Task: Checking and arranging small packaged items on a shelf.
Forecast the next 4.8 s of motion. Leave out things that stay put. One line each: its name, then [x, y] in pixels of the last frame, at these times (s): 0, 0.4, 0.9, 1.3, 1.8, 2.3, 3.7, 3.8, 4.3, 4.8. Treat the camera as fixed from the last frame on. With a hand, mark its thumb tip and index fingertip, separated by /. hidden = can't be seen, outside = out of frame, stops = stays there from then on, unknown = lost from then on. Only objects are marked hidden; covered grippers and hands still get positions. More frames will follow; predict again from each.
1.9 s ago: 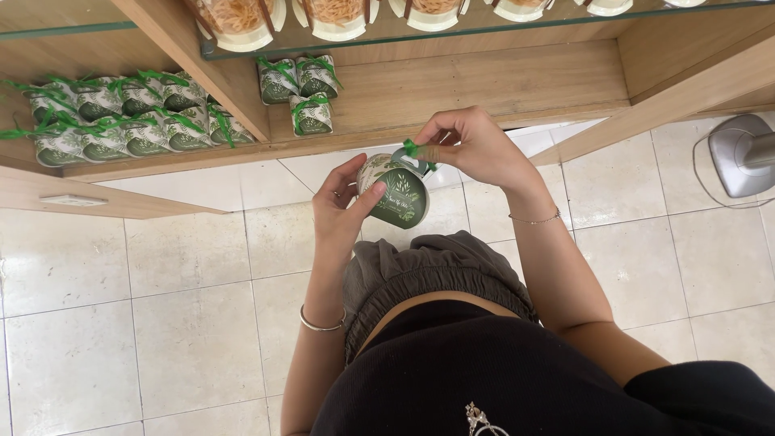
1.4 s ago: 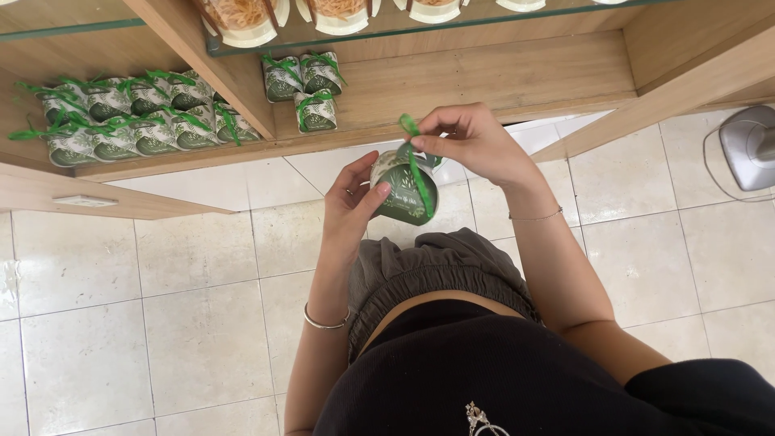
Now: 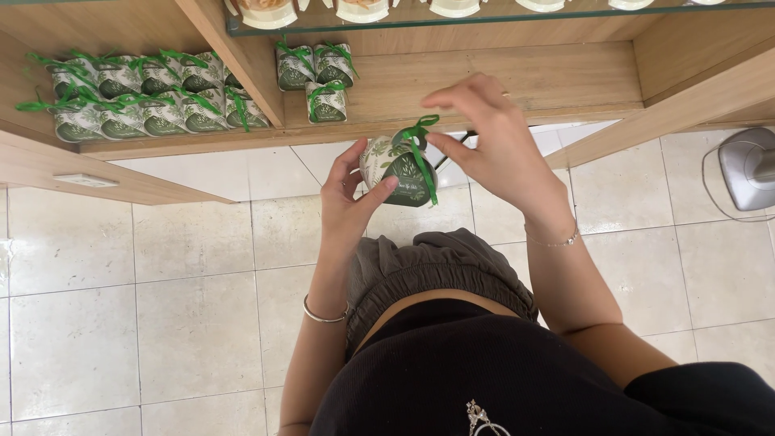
green and white gift box with green ribbon: [401, 171] [405, 180] [392, 162] [392, 155] [385, 137] [370, 152] [510, 184] [544, 207] [770, 397] outside
left hand: [394, 181]/[367, 142] [404, 194]/[379, 145] [362, 161]/[363, 145] [358, 165]/[338, 139] [425, 193]/[347, 129] [357, 163]/[342, 141] [487, 146]/[486, 124] [543, 172]/[537, 156] outside outside
right hand: [426, 137]/[430, 116] [397, 142]/[396, 134] [422, 140]/[423, 77] [425, 155]/[414, 125] [421, 151]/[418, 114] [402, 201]/[391, 169] [529, 205]/[554, 162] [556, 231]/[585, 181] outside outside

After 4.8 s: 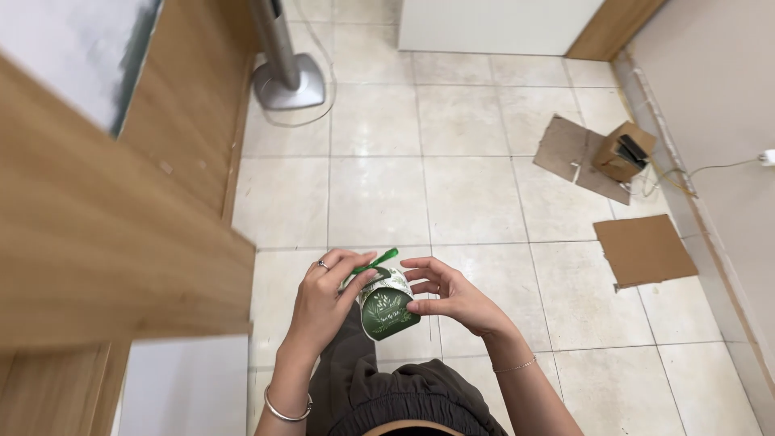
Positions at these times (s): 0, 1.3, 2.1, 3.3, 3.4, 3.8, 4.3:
green and white gift box with green ribbon: [387, 304] outside outside outside outside outside outside
left hand: [373, 276]/[374, 257] outside outside outside outside outside outside
right hand: [408, 307]/[400, 266] outside outside outside outside outside outside

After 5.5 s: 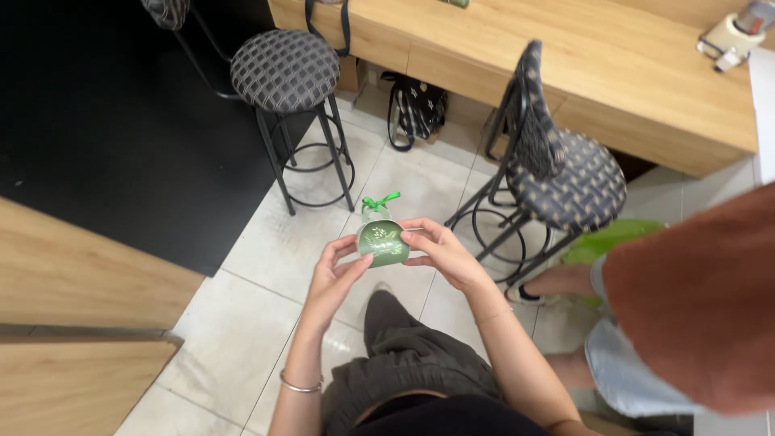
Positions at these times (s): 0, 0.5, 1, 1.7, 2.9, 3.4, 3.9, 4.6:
green and white gift box with green ribbon: [381, 240] [397, 116] [401, 44] outside outside outside outside hidden
left hand: [367, 259]/[354, 237] [388, 130]/[378, 113] [386, 47]/[390, 23] outside outside outside [333, 10]/[322, 16] [350, 199]/[338, 214]
right hand: [407, 235]/[398, 228] [418, 103]/[415, 85] [418, 8]/outside outside outside outside outside [310, 177]/[295, 185]

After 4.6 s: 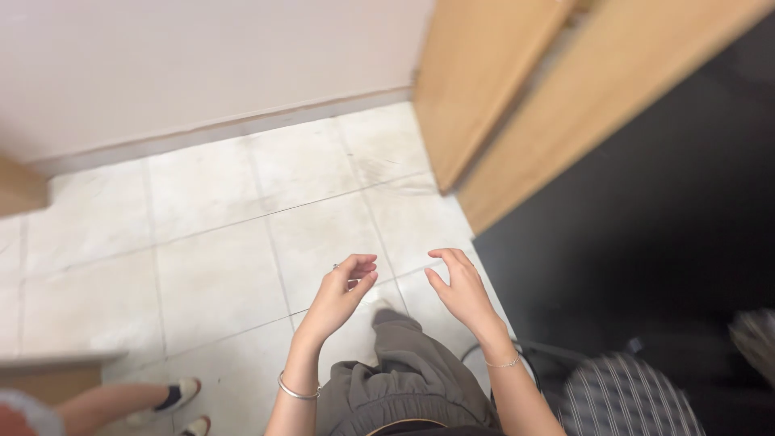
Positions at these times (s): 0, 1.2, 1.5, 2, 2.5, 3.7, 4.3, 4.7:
left hand: [375, 274]/[375, 260] [2, 127]/[3, 128] outside outside outside outside unknown
right hand: [428, 271]/[432, 255] [31, 88]/[23, 79] outside outside outside outside unknown

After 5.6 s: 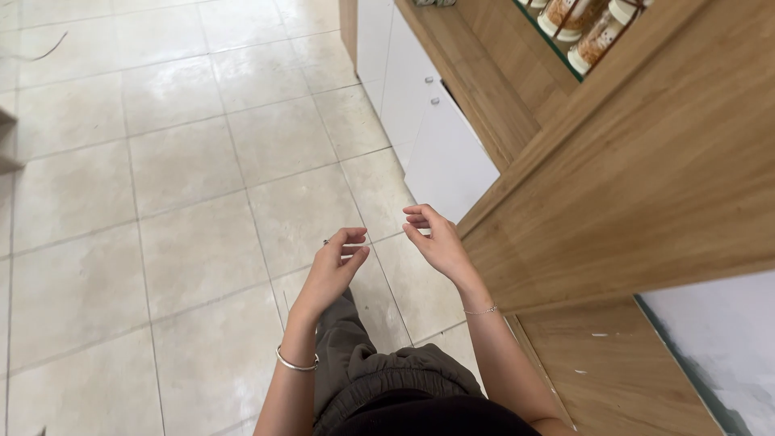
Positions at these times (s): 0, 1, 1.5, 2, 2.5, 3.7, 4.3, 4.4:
left hand: [366, 248]/[364, 231] outside outside outside outside outside outside outside
right hand: [406, 225]/[405, 212] outside outside outside outside outside outside outside

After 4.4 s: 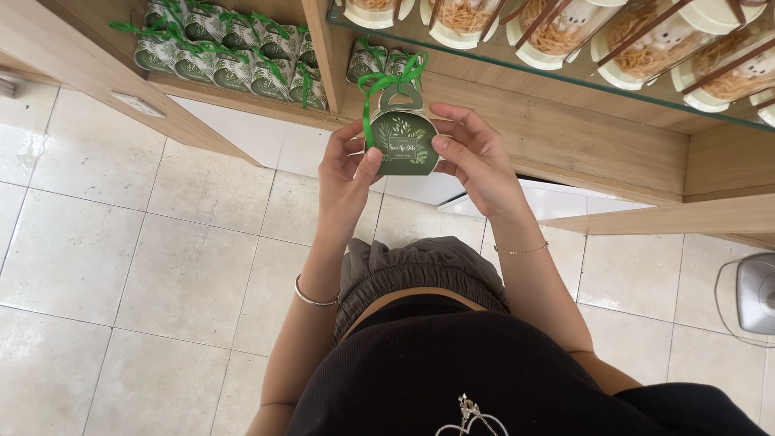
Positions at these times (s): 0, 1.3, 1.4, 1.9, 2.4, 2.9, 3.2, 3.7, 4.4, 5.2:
green and white gift box with green ribbon: [401, 140] [392, 137] [396, 137] [393, 139] [408, 157] [403, 159] [406, 153] [408, 168] [402, 191] [439, 241]
left hand: [376, 150]/[367, 123] [392, 151]/[379, 122] [390, 150]/[381, 122] [369, 143]/[393, 132] [389, 160]/[399, 136] [392, 175]/[387, 134] [406, 175]/[387, 134] [408, 169]/[381, 138] [404, 196]/[388, 159] [452, 229]/[457, 209]
right hand: [439, 140]/[433, 108] [458, 140]/[456, 113] [471, 134]/[469, 112] [469, 127]/[469, 106] [459, 123]/[456, 119] [480, 108]/[477, 90] [467, 107]/[468, 94] [424, 173]/[421, 162] [433, 147]/[428, 128] [463, 209]/[466, 202]

